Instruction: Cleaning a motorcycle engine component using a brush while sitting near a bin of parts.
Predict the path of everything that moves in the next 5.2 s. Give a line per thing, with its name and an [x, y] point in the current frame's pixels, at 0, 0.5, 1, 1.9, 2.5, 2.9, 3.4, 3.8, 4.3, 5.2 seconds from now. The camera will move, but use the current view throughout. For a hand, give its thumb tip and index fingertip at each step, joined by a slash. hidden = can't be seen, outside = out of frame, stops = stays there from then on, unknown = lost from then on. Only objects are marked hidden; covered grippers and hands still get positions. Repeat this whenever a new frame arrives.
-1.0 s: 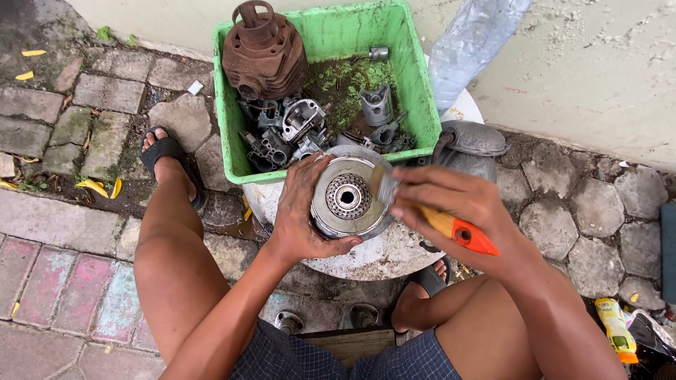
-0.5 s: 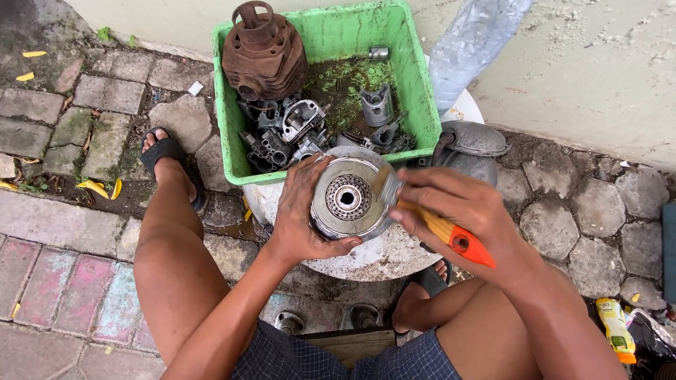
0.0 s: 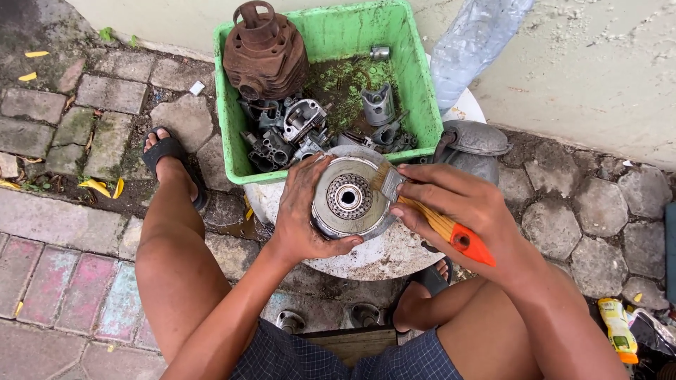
wooden paintbrush with orange tip: [434, 217] [434, 215] [435, 218] [433, 223] [434, 226] [430, 229] [441, 216] [399, 186] [361, 184] [341, 197]
right hand: [392, 225]/[392, 217] [394, 216]/[391, 210] [394, 218]/[393, 210] [390, 222]/[387, 218] [391, 223]/[388, 217] [386, 234]/[388, 222] [399, 209]/[402, 206] [367, 182]/[360, 162] [333, 170]/[329, 169] [306, 194]/[334, 198]

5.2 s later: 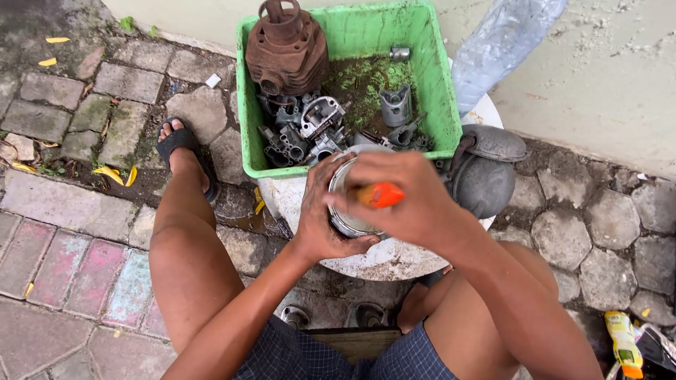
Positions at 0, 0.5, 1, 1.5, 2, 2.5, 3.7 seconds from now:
wooden paintbrush with orange tip: [365, 195] [361, 201] [382, 190] [366, 211] [438, 190] [466, 215] [429, 192]
left hand: [378, 243]/[343, 162] [379, 243]/[344, 167] [381, 242]/[344, 163] [374, 247]/[338, 168] [377, 238]/[342, 161] [376, 239]/[346, 161] [376, 233]/[375, 144]
right hand: [331, 191]/[358, 197] [327, 200]/[348, 205] [345, 183]/[357, 187] [327, 213]/[345, 211] [382, 186]/[424, 197] [408, 213]/[426, 222] [412, 191]/[411, 172]

